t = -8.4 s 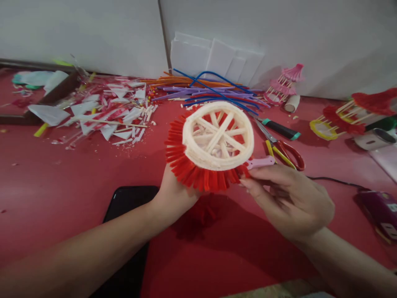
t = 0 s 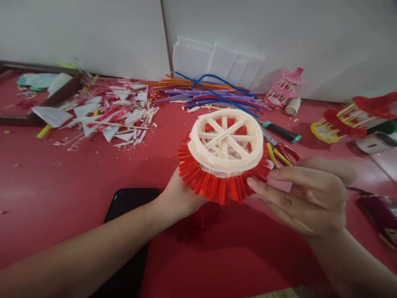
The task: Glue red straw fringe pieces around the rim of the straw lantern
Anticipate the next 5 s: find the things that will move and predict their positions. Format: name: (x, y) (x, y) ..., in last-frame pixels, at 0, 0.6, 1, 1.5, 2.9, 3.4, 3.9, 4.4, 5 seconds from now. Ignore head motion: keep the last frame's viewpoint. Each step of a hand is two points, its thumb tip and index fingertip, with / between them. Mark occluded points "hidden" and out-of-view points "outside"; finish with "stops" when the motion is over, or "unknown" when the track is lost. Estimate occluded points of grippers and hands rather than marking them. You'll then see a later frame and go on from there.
cream lantern with red fringe: (223, 156) (224, 157) (224, 157) (223, 157) (225, 148) (227, 150) (231, 153) (230, 154) (228, 155)
left hand: (242, 189)/(240, 149) (248, 186)/(242, 146) (252, 184)/(242, 140) (239, 184)/(234, 147) (240, 187)/(232, 147) (239, 187)/(232, 147) (239, 192)/(232, 150) (238, 192)/(229, 148) (236, 186)/(242, 151)
right hand: (253, 180)/(255, 187) (257, 189)/(260, 179) (257, 184)/(256, 175) (257, 186)/(259, 181) (261, 188)/(256, 169) (258, 195)/(250, 179) (252, 200)/(247, 183) (247, 199)/(251, 185) (249, 195)/(253, 188)

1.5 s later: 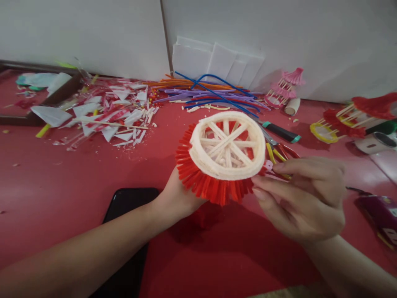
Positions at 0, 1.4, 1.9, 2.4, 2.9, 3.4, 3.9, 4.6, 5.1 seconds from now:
cream lantern with red fringe: (222, 157) (224, 148) (226, 150) (230, 153) (229, 154) (227, 155) (226, 155) (226, 155) (221, 155)
left hand: (238, 184)/(233, 147) (239, 187)/(232, 147) (238, 187)/(231, 147) (238, 192)/(231, 150) (237, 192)/(228, 148) (235, 186)/(241, 151) (235, 181)/(235, 142) (230, 179)/(233, 150) (234, 165)/(235, 140)
right hand: (256, 186)/(258, 181) (260, 188)/(255, 169) (257, 195)/(249, 179) (251, 200)/(246, 183) (246, 199)/(250, 185) (248, 195)/(252, 188) (241, 201)/(249, 192) (243, 197)/(247, 193) (242, 200)/(248, 193)

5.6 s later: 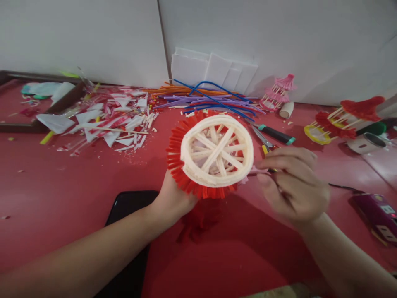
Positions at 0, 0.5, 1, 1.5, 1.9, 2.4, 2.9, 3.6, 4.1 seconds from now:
cream lantern with red fringe: (213, 154) (209, 152) (196, 145) (178, 142) (193, 144) (200, 149) (191, 131) (188, 133) (191, 135)
pink hot glue gun: (253, 171) (246, 172) (238, 169) (237, 160) (252, 159) (250, 164) (241, 175) (307, 146) (295, 163)
right hand: (259, 177)/(266, 188) (256, 173)/(244, 164) (252, 172)/(242, 163) (245, 168)/(240, 153) (268, 166)/(254, 153) (271, 171)/(252, 157) (263, 186)/(247, 171) (299, 157)/(297, 155) (303, 171)/(298, 158)

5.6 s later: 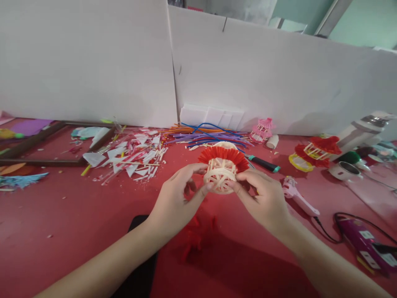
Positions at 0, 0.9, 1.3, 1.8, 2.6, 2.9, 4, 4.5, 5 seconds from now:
cream lantern with red fringe: (222, 166) (207, 177) (203, 180) (202, 167) (205, 174) (216, 183) (204, 151) (209, 157) (219, 163)
scissors with red and yellow handles: (249, 164) (249, 164) (258, 177) (253, 181) (245, 186) (244, 182) stops
left hand: (209, 186)/(208, 170) (194, 175)/(193, 171) (195, 188)/(189, 171) (192, 171)/(187, 159) (178, 164)/(191, 167) (189, 164)/(203, 169) (210, 167)/(204, 167) (199, 155)/(211, 165) (209, 162)/(218, 170)
right hand: (234, 182)/(236, 184) (248, 173)/(243, 168) (269, 192)/(269, 190) (264, 193)/(262, 186) (251, 192)/(252, 189) (239, 189)/(236, 188) (220, 169)/(209, 187) (245, 141)/(241, 144) (239, 145)/(239, 152)

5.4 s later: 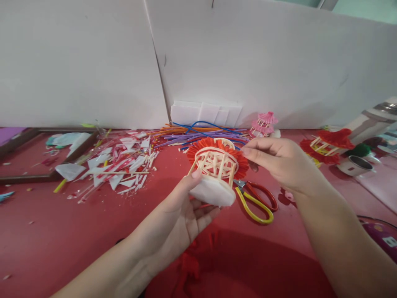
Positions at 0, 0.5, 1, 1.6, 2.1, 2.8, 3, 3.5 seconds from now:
cream lantern with red fringe: (215, 170) (217, 172) (219, 174) (220, 176) (221, 178) (221, 176) (222, 176) (218, 170)
left hand: (203, 170)/(213, 176) (207, 172)/(218, 177) (207, 174)/(220, 179) (224, 194)/(218, 198) (225, 195)/(220, 203) (227, 190)/(223, 200) (227, 190)/(225, 201) (230, 197)/(201, 173)
right hand: (241, 150)/(241, 158) (241, 149)/(240, 158) (239, 151)/(236, 159) (243, 157)/(242, 162) (243, 161)/(244, 164) (242, 154)/(243, 164) (240, 155)/(245, 166) (244, 151)/(239, 153)

